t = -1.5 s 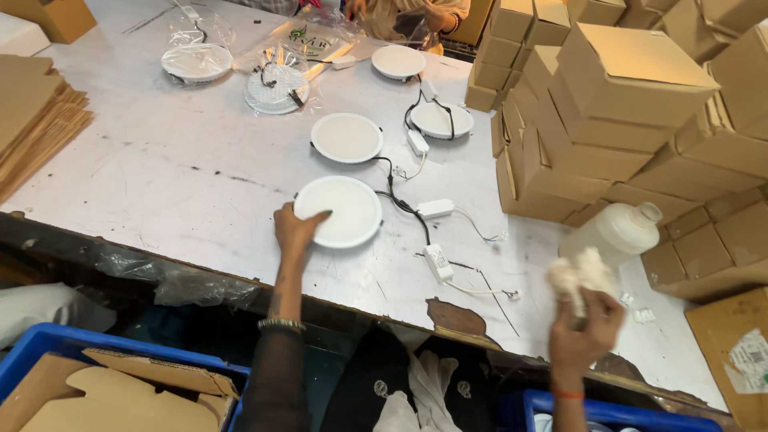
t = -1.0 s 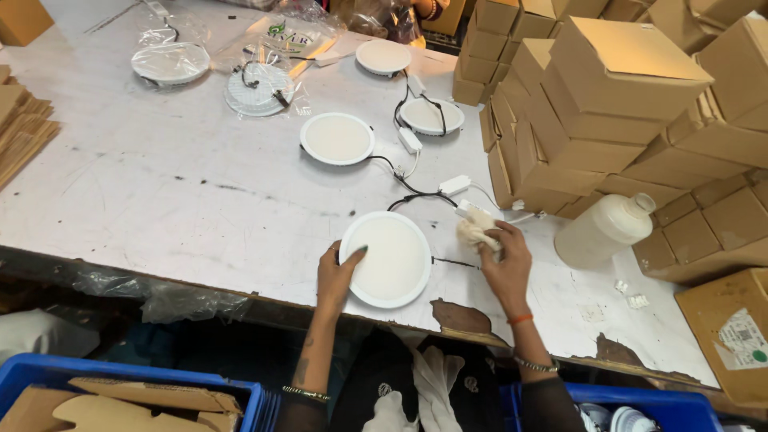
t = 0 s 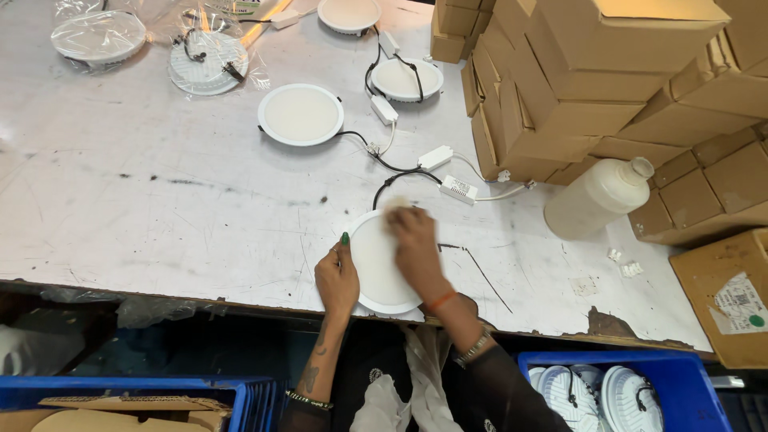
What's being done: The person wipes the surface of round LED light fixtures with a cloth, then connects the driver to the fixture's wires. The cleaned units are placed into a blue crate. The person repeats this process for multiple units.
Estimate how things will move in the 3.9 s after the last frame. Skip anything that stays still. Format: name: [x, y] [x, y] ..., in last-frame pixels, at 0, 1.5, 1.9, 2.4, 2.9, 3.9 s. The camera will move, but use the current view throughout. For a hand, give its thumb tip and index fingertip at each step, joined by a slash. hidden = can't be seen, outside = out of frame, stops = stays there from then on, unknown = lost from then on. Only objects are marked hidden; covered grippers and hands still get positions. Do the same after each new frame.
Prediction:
beige wiping cloth: [400, 211] [374, 268] [416, 247] [474, 254] [377, 228] [364, 293]
left hand: [344, 237]/[354, 242] [333, 238]/[350, 254] [337, 240]/[347, 246] [339, 241]/[349, 242] [318, 226]/[350, 232] [315, 227]/[352, 242]
right hand: [405, 242]/[390, 219] [392, 308]/[373, 271] [414, 276]/[401, 240] [486, 278]/[470, 247] [387, 253]/[369, 223] [379, 293]/[351, 298]

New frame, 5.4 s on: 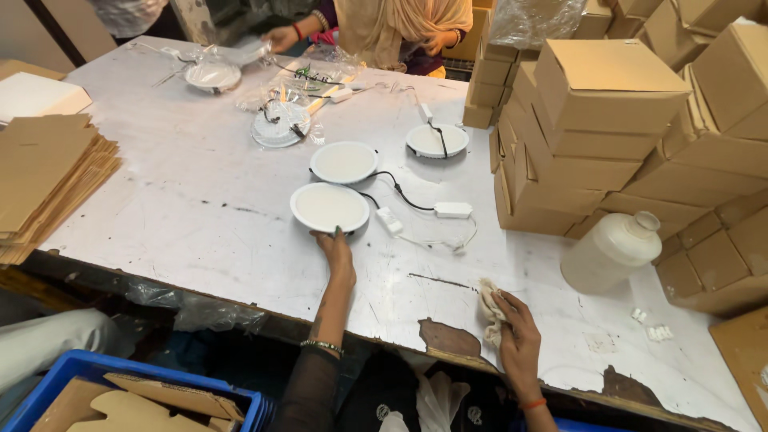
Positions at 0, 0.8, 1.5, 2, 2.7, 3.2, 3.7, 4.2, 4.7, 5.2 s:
round white LED light fixture: [329, 208] [326, 188] stops
beige wiping cloth: [491, 310] [520, 319] [489, 316] [484, 306] [479, 304] [477, 304] [474, 302] [473, 301] [479, 301] [480, 311]
translucent white plastic bottle: [611, 252] [611, 252] [611, 252] [611, 252] [528, 273] [543, 270] [546, 278] [536, 262] [577, 249] [570, 249]
left hand: [337, 212]/[304, 211] [497, 302]/[491, 288] [484, 308]/[485, 283] [484, 297]/[479, 268] [474, 267]/[483, 274] [476, 280]/[480, 270] [461, 274]/[477, 271] [461, 269]/[480, 271] [466, 282]/[475, 264] [477, 301]/[476, 284]
right hand: [507, 323]/[496, 291] [561, 311]/[531, 303] [494, 314]/[492, 300] [574, 260]/[686, 244] [522, 296]/[538, 238] [541, 292]/[502, 250] [548, 294]/[505, 258] [519, 280]/[551, 230] [551, 242]/[638, 225] [621, 421]/[625, 412]

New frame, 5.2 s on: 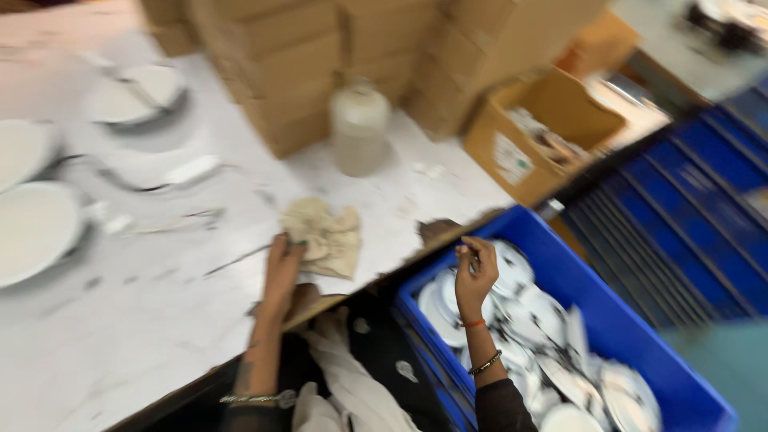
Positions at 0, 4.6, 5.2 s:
beige wiping cloth: [322, 236] [360, 232] [360, 232]
round white LED light fixture: hidden [732, 274] [454, 288]
left hand: [312, 230]/[303, 213] [255, 289]/[246, 271] [418, 350]/[430, 363]
right hand: [463, 239]/[461, 231] outside [501, 279]/[504, 248]

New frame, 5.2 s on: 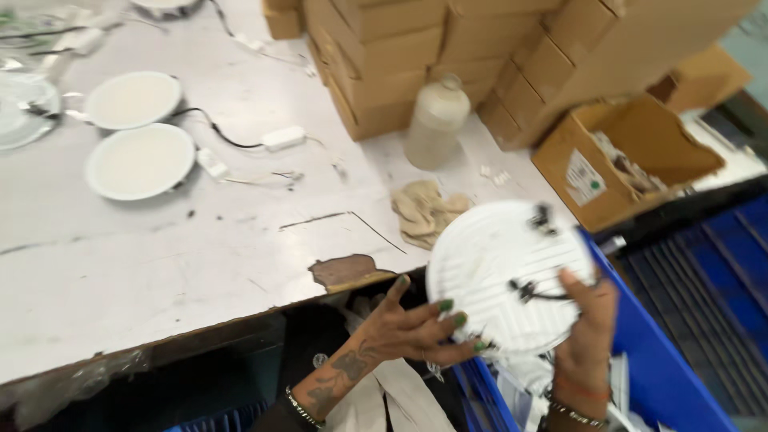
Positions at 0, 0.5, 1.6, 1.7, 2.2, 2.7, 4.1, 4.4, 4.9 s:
beige wiping cloth: [425, 212] [425, 212] [410, 202] [390, 189] [300, 244] [289, 232] [296, 184] [317, 176] [338, 177]
round white LED light fixture: [510, 278] [318, 254] [328, 233] [328, 233] [322, 228] stops
white LED driver with wires: hidden [420, 283] [363, 305] stops
left hand: [464, 328]/[478, 336] [320, 274]/[299, 250] [281, 214]/[286, 212] [275, 211]/[291, 208] [254, 210]/[290, 209] [244, 219]/[286, 217] [271, 215]/[277, 211] [271, 217]/[279, 212] [265, 215]/[283, 218]
right hand: [561, 277]/[568, 250] [479, 235]/[478, 242] [413, 196]/[420, 185] [395, 193]/[403, 176] [303, 274]/[282, 251] [299, 267]/[282, 240] [315, 214]/[288, 192] [327, 209]/[302, 181] [341, 215]/[323, 182]

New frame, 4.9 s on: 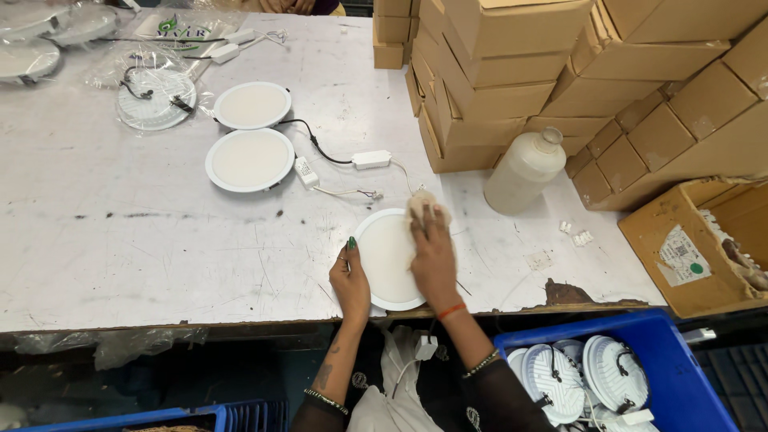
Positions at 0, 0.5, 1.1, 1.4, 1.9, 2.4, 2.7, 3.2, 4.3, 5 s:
beige wiping cloth: [426, 210] [418, 268] [394, 284] [440, 256] [420, 304] [487, 228] stops
round white LED light fixture: [397, 258] [402, 254] [404, 255] [400, 259] [388, 258] [340, 254] [340, 252] [297, 248] [245, 235] [245, 235]
white LED driver with wires: [426, 348] [426, 348] [426, 348] [426, 348] [426, 348] [426, 348] [420, 338] [448, 295] [385, 254] [374, 261]
left hand: [353, 235]/[366, 241] [353, 229]/[371, 237] [354, 233]/[372, 238] [352, 239]/[369, 251] [338, 244]/[349, 238] [285, 249]/[291, 244] [287, 251]/[294, 244] [243, 254]/[240, 237] [459, 291]/[466, 272] [435, 284]/[440, 274]
right hand: [420, 248]/[411, 213] [427, 301]/[404, 275] [410, 312]/[385, 293] [450, 290]/[428, 262] [420, 330]/[418, 299] [471, 298]/[476, 299] [397, 345]/[407, 322] [465, 309]/[468, 281] [459, 270]/[458, 254] [596, 258]/[597, 250]

